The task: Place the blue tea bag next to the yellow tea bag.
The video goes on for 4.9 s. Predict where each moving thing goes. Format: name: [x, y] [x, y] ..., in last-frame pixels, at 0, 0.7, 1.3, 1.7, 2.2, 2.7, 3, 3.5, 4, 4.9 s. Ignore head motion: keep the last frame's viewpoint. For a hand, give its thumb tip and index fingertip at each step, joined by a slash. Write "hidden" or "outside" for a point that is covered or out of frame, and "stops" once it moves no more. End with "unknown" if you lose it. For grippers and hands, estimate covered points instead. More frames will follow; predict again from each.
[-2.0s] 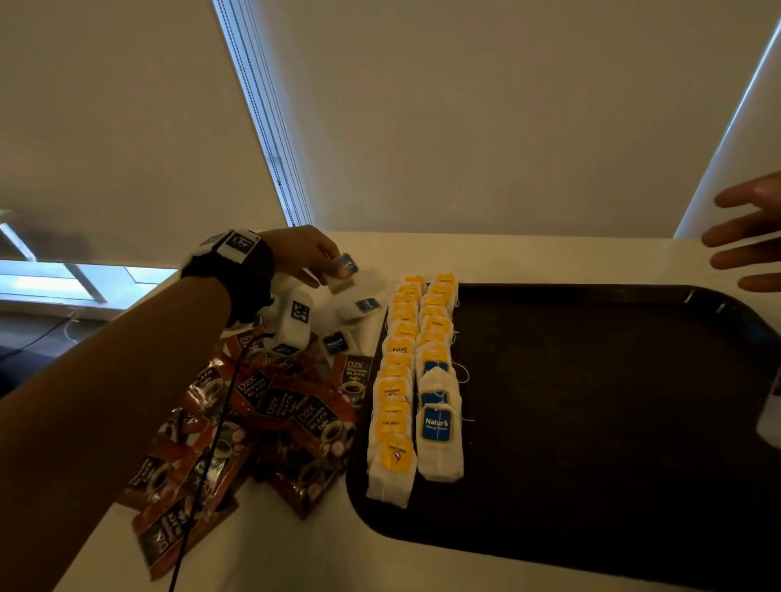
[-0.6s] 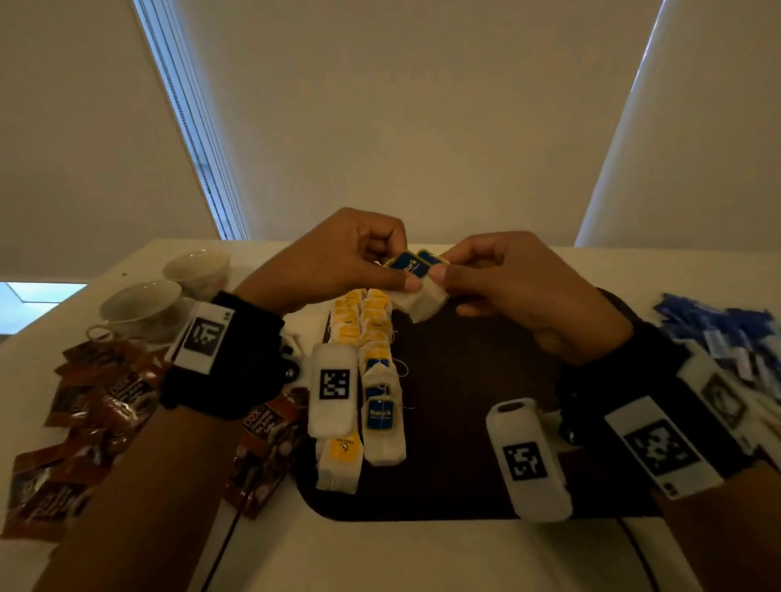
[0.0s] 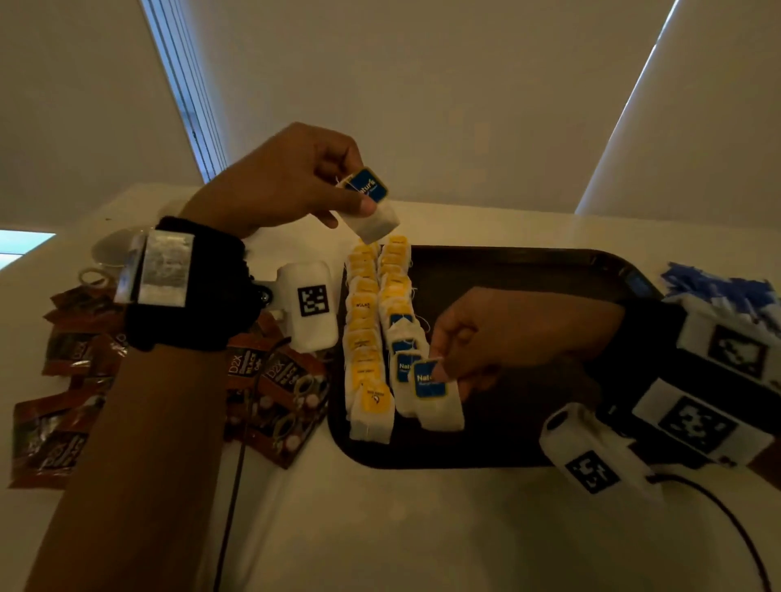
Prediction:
blue-tagged tea bag: [370, 205] [365, 192] [369, 209] [368, 209] [402, 246] [417, 261] [437, 394] [422, 407] [416, 393] [414, 398]
blue-tagged tea bag: [436, 393] [415, 394] [408, 364] stops
left hand: [376, 204]/[366, 192] [373, 189]/[364, 177] [382, 207]/[376, 197] [383, 207]/[376, 196] [411, 252]/[416, 237] [417, 236]/[422, 232] [410, 212]/[416, 200] [383, 198]/[389, 183] [336, 176]/[343, 162] [221, 161]/[228, 153]
right hand: [432, 374]/[428, 371] [412, 375]/[422, 377] [414, 353]/[418, 344] [415, 331]/[414, 309] [408, 236]/[415, 240] [420, 258]/[433, 251] [441, 385]/[442, 380] [425, 398]/[438, 401] [422, 387]/[430, 397] [410, 384]/[420, 376]

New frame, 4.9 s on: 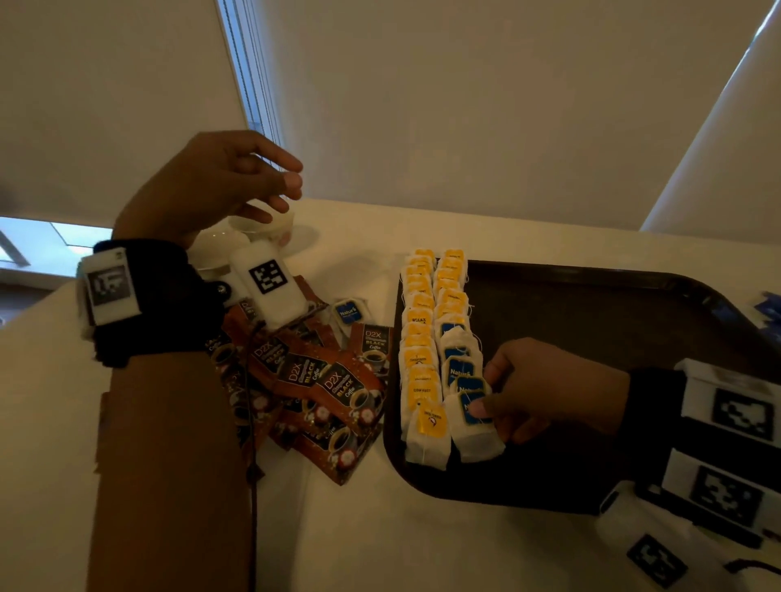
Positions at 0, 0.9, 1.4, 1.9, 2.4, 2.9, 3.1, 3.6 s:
blue-tagged tea bag: [473, 422] [505, 418] stops
blue-tagged tea bag: [349, 316] [345, 313] [417, 217] [489, 246] [546, 239] [534, 259] [533, 260] [516, 247]
yellow-tagged tea bag: hidden hidden hidden [487, 273] [463, 237] [489, 257] [489, 257] hidden
left hand: [297, 174]/[303, 166] [353, 308]/[349, 295] [408, 217]/[392, 205] [481, 267]/[494, 231] [469, 245]/[482, 225] [480, 253]/[489, 249] [477, 247]/[475, 247] [512, 257]/[482, 263]
right hand: [469, 407]/[479, 399] [582, 368]/[573, 346] [512, 265]/[503, 261] [504, 239]/[496, 237] [543, 238]/[529, 227] [552, 220]/[511, 250] [525, 239]/[517, 247] [519, 231]/[499, 233]

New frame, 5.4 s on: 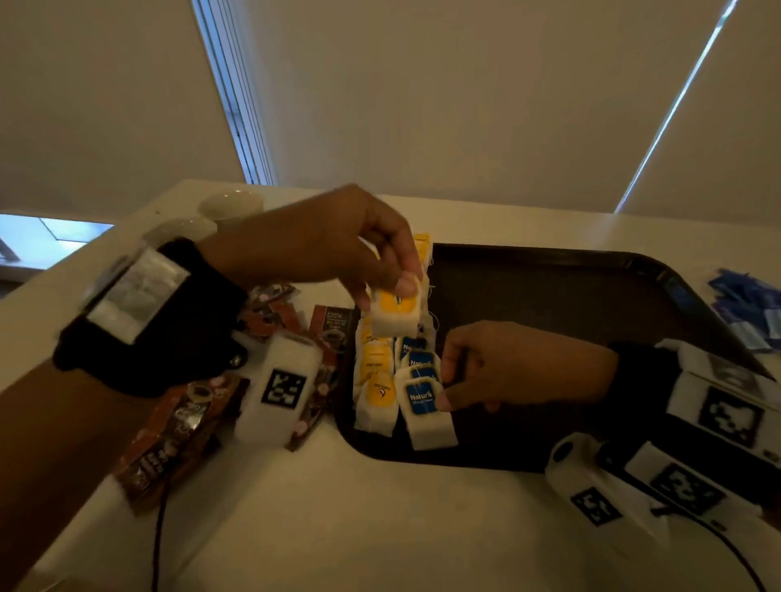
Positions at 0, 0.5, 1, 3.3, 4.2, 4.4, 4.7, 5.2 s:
yellow-tagged tea bag: [395, 305] [386, 406] hidden [373, 411] stops
blue-tagged tea bag: hidden hidden hidden hidden hidden hidden [467, 231] [439, 293]
yellow-tagged tea bag: hidden hidden hidden hidden hidden hidden [459, 275] [500, 311]
left hand: [417, 286]/[419, 276] [411, 391]/[412, 383] unknown
right hand: [429, 403]/[438, 383] [503, 477]/[512, 456] unknown

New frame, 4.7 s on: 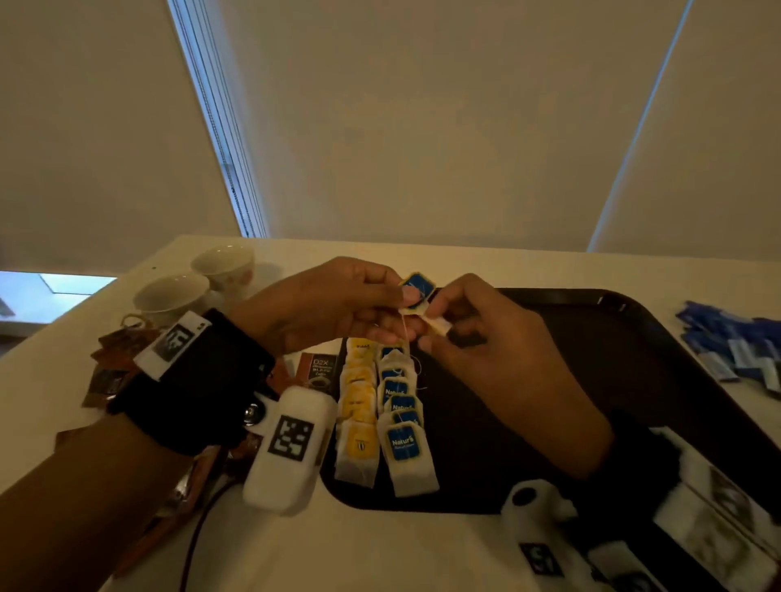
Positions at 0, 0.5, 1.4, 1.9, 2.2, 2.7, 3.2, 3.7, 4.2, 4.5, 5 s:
blue-tagged tea bag: [419, 290] [396, 339] [411, 464] [410, 461] [406, 445] [407, 461] [399, 464] stops
yellow-tagged tea bag: [427, 323] [470, 353] [510, 474] [500, 544] [501, 543] [490, 467] [452, 475] [415, 442] [359, 460] [359, 463] [354, 476]
left hand: [418, 296]/[414, 306] [397, 339]/[396, 328] [417, 466]/[419, 424] [420, 464]/[419, 418] [409, 448]/[419, 407] [411, 468]/[408, 434] [441, 456]/[461, 397] [424, 455]/[429, 429] [367, 466]/[361, 444] [368, 461]/[376, 413] [379, 487]/[383, 458]
right hand: [410, 340]/[421, 315] [468, 350]/[462, 337] [486, 471]/[463, 437] [471, 539]/[421, 501] [472, 543]/[424, 505] [477, 466]/[459, 414] [435, 474]/[419, 367] [406, 441]/[394, 326] [402, 514]/[392, 476] [400, 470]/[395, 465] [404, 459]/[401, 450]

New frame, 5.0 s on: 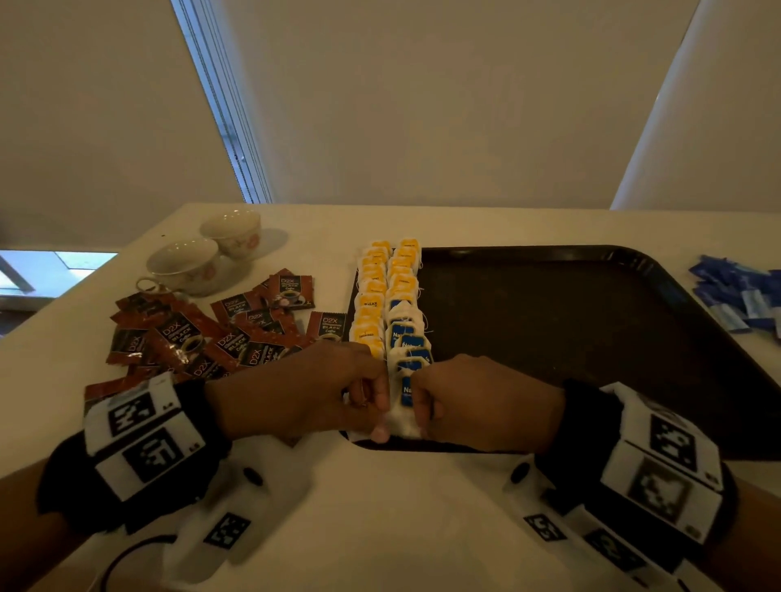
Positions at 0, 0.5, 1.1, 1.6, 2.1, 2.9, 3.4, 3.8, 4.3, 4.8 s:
yellow-tagged tea bag: [365, 421] [371, 411] [370, 411] [368, 401] stops
left hand: [388, 429]/[392, 405] [383, 412]/[385, 399] [370, 400]/[383, 392] [267, 293]/[270, 283] [305, 312]/[314, 299] [387, 370]/[410, 342] [390, 365]/[404, 347] [383, 366]/[396, 353] [392, 338]/[410, 339] [411, 349]/[423, 330]
right hand: [412, 405]/[409, 399] [416, 415]/[412, 395] [394, 420]/[400, 401] [387, 370]/[403, 350] [446, 354]/[421, 346] [447, 351]/[422, 347] [421, 326]/[416, 326] [424, 324]/[423, 320] [464, 336]/[441, 343] [425, 317]/[409, 293]

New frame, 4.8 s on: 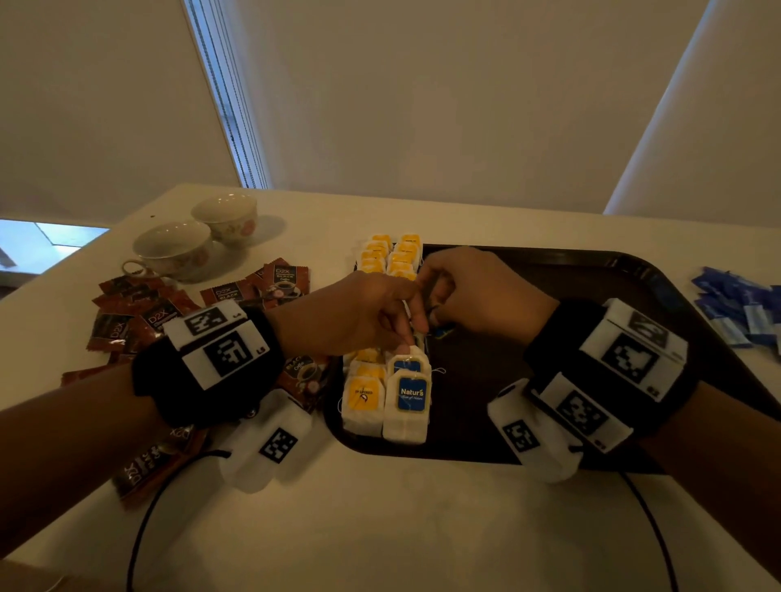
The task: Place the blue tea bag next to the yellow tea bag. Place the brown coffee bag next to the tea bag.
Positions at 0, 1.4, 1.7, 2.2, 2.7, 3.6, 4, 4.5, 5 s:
bunch of brown coffee sachets: [266, 354] [266, 354] [266, 354] [266, 354] [293, 336] [390, 200] [435, 191] [438, 175] [435, 182]
left hand: [410, 350]/[425, 331] [393, 334]/[400, 330] [379, 307]/[382, 305] [266, 352]/[267, 304] [285, 341]/[273, 320] [405, 211]/[409, 190] [435, 212]/[434, 196] [406, 213]/[409, 185] [430, 167]/[422, 147]
right hand: [427, 318]/[411, 292] [410, 339]/[407, 334] [416, 330]/[409, 331] [454, 357]/[440, 343] [515, 373]/[480, 352] [401, 184]/[396, 186] [445, 194]/[441, 183] [469, 176]/[470, 165] [448, 184]/[447, 173]

